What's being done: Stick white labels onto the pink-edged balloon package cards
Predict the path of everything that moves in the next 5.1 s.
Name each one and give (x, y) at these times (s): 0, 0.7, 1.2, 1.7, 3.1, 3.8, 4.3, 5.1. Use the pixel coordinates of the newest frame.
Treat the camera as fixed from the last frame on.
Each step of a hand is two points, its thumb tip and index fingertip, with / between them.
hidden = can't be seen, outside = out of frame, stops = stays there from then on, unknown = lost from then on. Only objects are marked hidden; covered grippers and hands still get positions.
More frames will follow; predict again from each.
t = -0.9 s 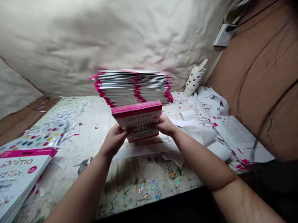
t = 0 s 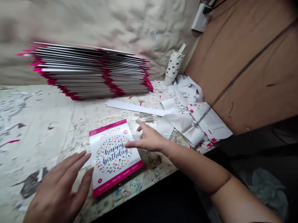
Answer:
white paper band strip: (87, 161) (87, 161) hidden hidden (78, 165) (90, 142) (94, 143) (97, 138)
curled strip of white barcode labels: (181, 123) (190, 100) (183, 96) (180, 95) (181, 119) stops
white barcode label: hidden hidden (183, 105) (183, 103) (146, 112) hidden hidden hidden
left hand: (88, 176)/(87, 155) (195, 106)/(189, 105) (185, 96)/(185, 99) (180, 96)/(181, 97) unknown
right hand: (139, 137)/(143, 117) (196, 97)/(198, 87) (187, 107)/(187, 102) (187, 106)/(184, 103) (153, 128)/(150, 113) (118, 165)/(102, 141) (125, 164)/(109, 143) (125, 163)/(109, 139)

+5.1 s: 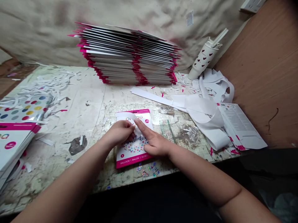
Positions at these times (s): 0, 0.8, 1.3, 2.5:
bundle of pink-edged balloon packages: (134, 146) (134, 146) (134, 146) (136, 133)
white paper band strip: (127, 119) (124, 129) stops
white barcode label: hidden hidden (134, 129) (139, 124)
left hand: (138, 129)/(134, 134) (139, 154)/(137, 136) (141, 149)/(137, 138) (124, 136)/(118, 122)
right hand: (146, 147)/(135, 122) (145, 128)/(143, 116) (136, 127)/(142, 127) (152, 134)/(151, 122)

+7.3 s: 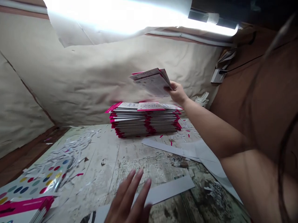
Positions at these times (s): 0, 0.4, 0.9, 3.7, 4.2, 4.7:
bundle of pink-edged balloon packages: (152, 82) (156, 90) (155, 84) (155, 101) (154, 99) (161, 192)
left hand: (145, 185)/(153, 166) (152, 109)/(155, 107) (148, 97)/(144, 89) unknown
right hand: (163, 88)/(161, 87) (168, 93)/(164, 91) (170, 91)/(166, 89) (159, 108)/(154, 103) (162, 103)/(157, 98) (182, 182)/(174, 193)

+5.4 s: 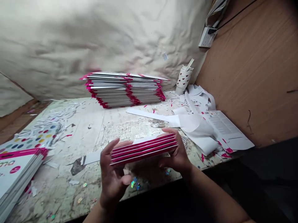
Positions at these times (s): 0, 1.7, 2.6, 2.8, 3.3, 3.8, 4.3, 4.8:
bundle of pink-edged balloon packages: (143, 151) (133, 149) stops
white paper band strip: (94, 157) (94, 157) (94, 157) (94, 157) (94, 157) (110, 153) (107, 153) (123, 137)
curled strip of white barcode labels: (197, 127) (194, 120) (184, 104) (182, 101) (177, 105) (174, 110) stops
white barcode label: hidden hidden (181, 107) (182, 107) (165, 113) (150, 119) (154, 115) hidden
right hand: (154, 169)/(162, 134) (206, 121)/(209, 123) (185, 107)/(186, 106) (186, 106)/(185, 106) (188, 122)/(186, 120) (160, 136)/(152, 118) (161, 128)/(156, 112) (136, 157)/(127, 133)

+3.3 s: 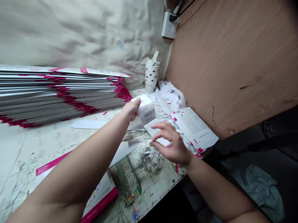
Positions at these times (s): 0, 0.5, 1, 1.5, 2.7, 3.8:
white paper band strip: (122, 151) (30, 220) outside (57, 183) (61, 185) (46, 200)
curled strip of white barcode labels: (145, 111) (142, 117) stops
white barcode label: (129, 125) (109, 136) (113, 131) hidden hidden (66, 189)
left hand: (142, 97)/(143, 102) outside/(25, 213) unknown
right hand: (155, 138)/(153, 136) (126, 157)/(111, 134) (124, 147)/(115, 126) (81, 213)/(56, 180) (91, 202)/(65, 180) (71, 189)/(77, 172)

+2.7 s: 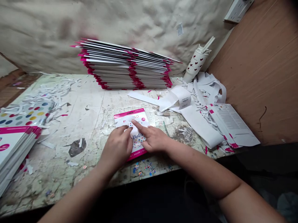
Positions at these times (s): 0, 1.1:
white paper band strip: (127, 125) (122, 129)
left hand: (133, 137)/(133, 131) (143, 149)/(139, 137)
right hand: (144, 142)/(133, 121) (135, 128)/(135, 121)

